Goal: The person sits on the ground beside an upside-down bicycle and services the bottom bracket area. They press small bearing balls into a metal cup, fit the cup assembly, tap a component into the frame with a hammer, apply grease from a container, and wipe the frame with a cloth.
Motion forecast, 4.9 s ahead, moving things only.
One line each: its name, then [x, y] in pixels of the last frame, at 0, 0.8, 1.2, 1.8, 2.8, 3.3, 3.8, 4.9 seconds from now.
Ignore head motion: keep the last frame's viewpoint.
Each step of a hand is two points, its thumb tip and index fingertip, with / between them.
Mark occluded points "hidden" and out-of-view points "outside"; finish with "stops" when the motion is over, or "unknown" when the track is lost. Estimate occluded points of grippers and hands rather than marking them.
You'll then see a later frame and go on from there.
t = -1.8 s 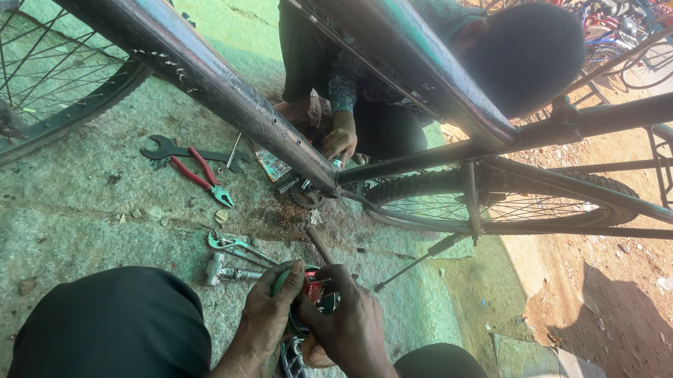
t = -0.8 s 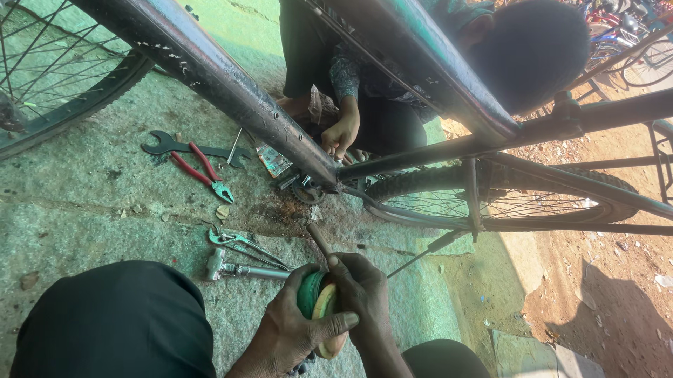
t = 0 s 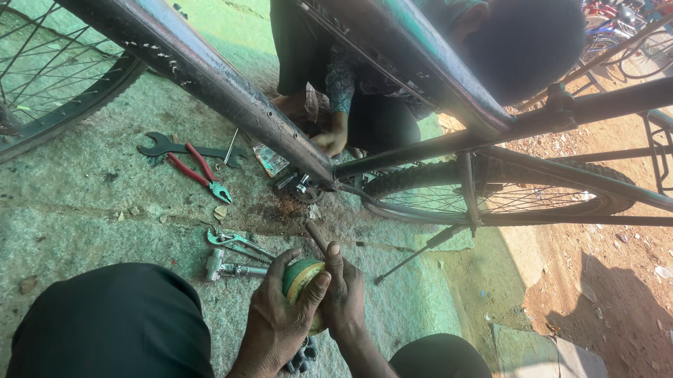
round cream lid: [310, 294] [299, 290] outside outside hidden hidden hidden hidden
left hand: [323, 269]/[297, 259] [279, 251]/[279, 260] outside outside outside outside outside [293, 118]/[298, 134]
right hand: [336, 247]/[313, 250] [357, 258]/[313, 253] [400, 242]/[356, 245] [364, 261]/[368, 229] [449, 273]/[401, 271] [446, 275]/[398, 272] [475, 281]/[424, 275] [376, 207]/[343, 205]

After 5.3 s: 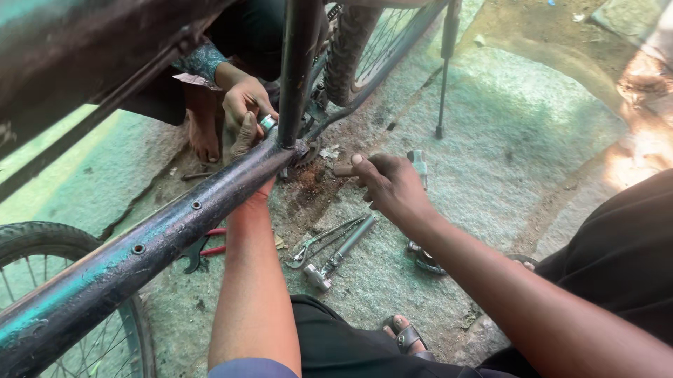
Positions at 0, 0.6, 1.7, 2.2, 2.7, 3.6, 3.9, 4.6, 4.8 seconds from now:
shiny metal bearing cup: [268, 124] hidden [361, 179] [367, 165] [324, 140] [247, 96] [252, 97] [277, 95] [278, 94]
left hand: [241, 110]/[249, 98] [261, 153]/[267, 154] [367, 195]/[357, 169] [373, 177]/[374, 149] [418, 306]/[473, 273] [241, 112]/[259, 108] [252, 110]/[263, 104] [272, 115]/[279, 109] [271, 110]/[278, 105]
right hand: [354, 158]/[352, 174] [352, 191]/[354, 194] [364, 168]/[353, 173] [379, 150]/[367, 162] [377, 164]/[372, 170] [353, 146]/[344, 150] [293, 89]/[277, 86] [339, 110]/[333, 105] [367, 94]/[365, 98]

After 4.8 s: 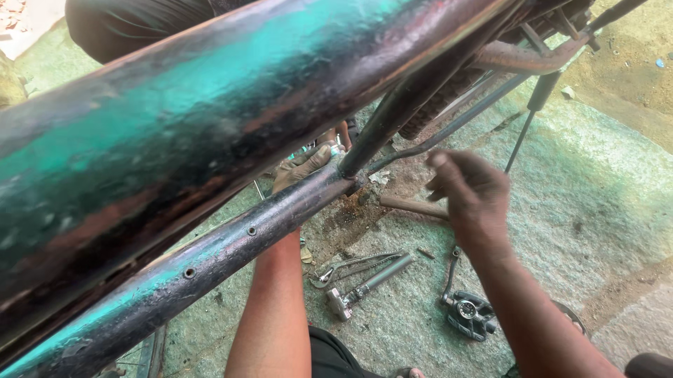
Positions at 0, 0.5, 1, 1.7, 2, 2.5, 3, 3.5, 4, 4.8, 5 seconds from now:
shiny metal bearing cup: [336, 151] [328, 156] [330, 152] hidden hidden hidden hidden [335, 149] [346, 161] stops
left hand: [324, 147]/[331, 141] [318, 152]/[315, 143] [283, 151]/[280, 141] [276, 156]/[271, 144] [272, 155]/[267, 142] [286, 154]/[281, 141] [293, 153]/[288, 136] [282, 164]/[274, 150] [362, 251]/[359, 236] [315, 285]/[309, 279] [333, 258]/[325, 256]
right hand: [432, 156]/[428, 157] [523, 301]/[529, 292] [527, 315]/[532, 300] [528, 316]/[530, 299] [521, 314]/[525, 299] [527, 313]/[530, 297] [523, 319]/[526, 306] [528, 313]/[530, 297] [534, 322]/[540, 307] stops

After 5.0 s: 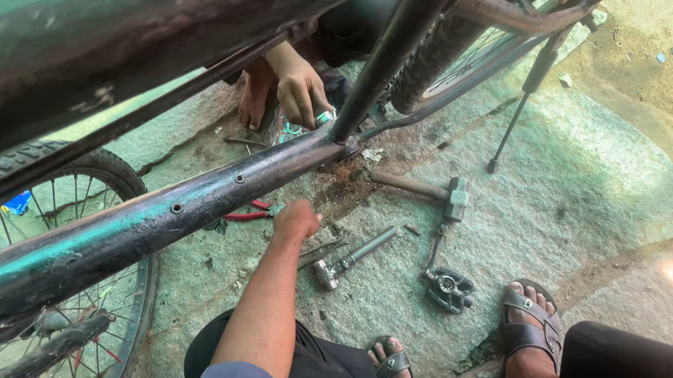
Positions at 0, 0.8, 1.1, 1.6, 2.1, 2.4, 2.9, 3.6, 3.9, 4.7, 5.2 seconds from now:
left hand: [316, 225]/[309, 223] [333, 218]/[324, 215] [334, 218]/[324, 214] [335, 218]/[326, 213] [336, 217]/[327, 212] [336, 217]/[328, 210] [336, 208]/[329, 203] [335, 169]/[320, 154] [331, 167]/[308, 153] [371, 191]/[362, 195] [305, 146]/[276, 141]
right hand: [504, 292]/[511, 283] [502, 291]/[510, 277] [505, 288]/[511, 278] [503, 289]/[511, 277] [502, 288]/[512, 273] [501, 284]/[511, 269] [503, 290]/[511, 274] [490, 254]/[490, 231] [496, 82]/[508, 27] [545, 11]/outside [395, 200]/[380, 169]

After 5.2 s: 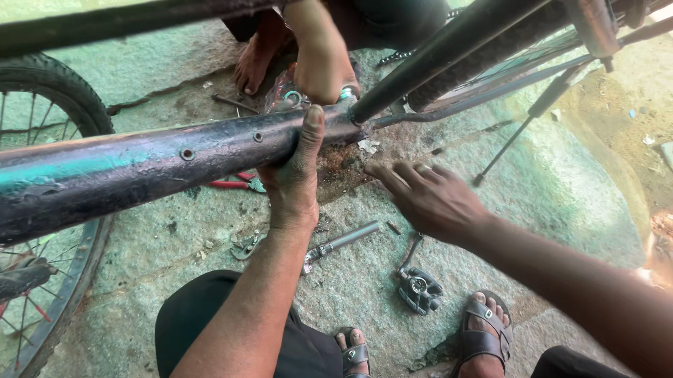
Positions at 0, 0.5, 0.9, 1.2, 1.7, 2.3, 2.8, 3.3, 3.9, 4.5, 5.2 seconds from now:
shiny metal spindle: hidden hidden hidden hidden hidden hidden hidden hidden [331, 102] [331, 102] [342, 132]
left hand: [319, 125]/[281, 113] [323, 125]/[292, 112] [323, 126]/[288, 112] [324, 124]/[289, 116] [320, 128]/[290, 98] [325, 124]/[280, 108] [322, 127]/[286, 113] [319, 129]/[281, 113] [306, 179]/[293, 156] [341, 152]/[330, 149] [336, 84]/[317, 82]
right hand: [388, 199]/[379, 165] [351, 183]/[369, 141] [344, 188]/[363, 140] [340, 190]/[365, 137] [337, 193]/[365, 139] [337, 187]/[359, 142] [398, 151]/[367, 166] [362, 187]/[361, 188] [477, 123]/[514, 93] [439, 120]/[468, 81] [431, 120]/[465, 75]

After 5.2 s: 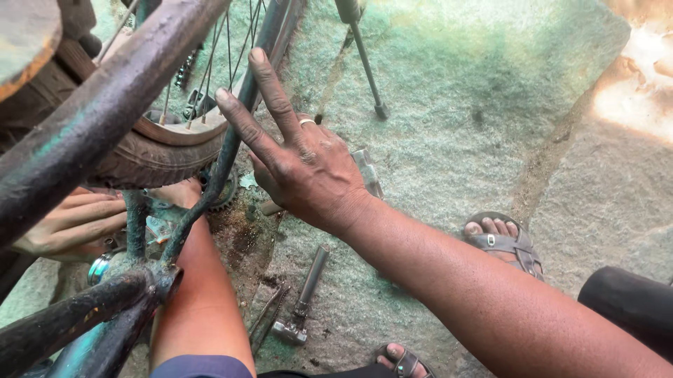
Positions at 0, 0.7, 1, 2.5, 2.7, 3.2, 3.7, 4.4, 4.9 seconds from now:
dark cloth rag: hidden [290, 254] [290, 254] [304, 273] [286, 311] [286, 315] [283, 322] [253, 303] [248, 324]
shiny metal spindle: [217, 210] [256, 254] [225, 245] hidden hidden hidden hidden hidden hidden
left hand: [173, 154]/[159, 165] [255, 276]/[252, 250] [233, 263]/[215, 262] [234, 306]/[234, 268] [241, 306]/[247, 280] [225, 312]/[197, 305] outside outside outside
right hand: [264, 152]/[224, 101] [299, 269]/[282, 215] [321, 249]/[317, 246] [301, 201]/[297, 216] [269, 265]/[272, 262] [271, 298]/[265, 291] [249, 283]/[221, 265] [249, 273]/[237, 258] [240, 292]/[230, 268]

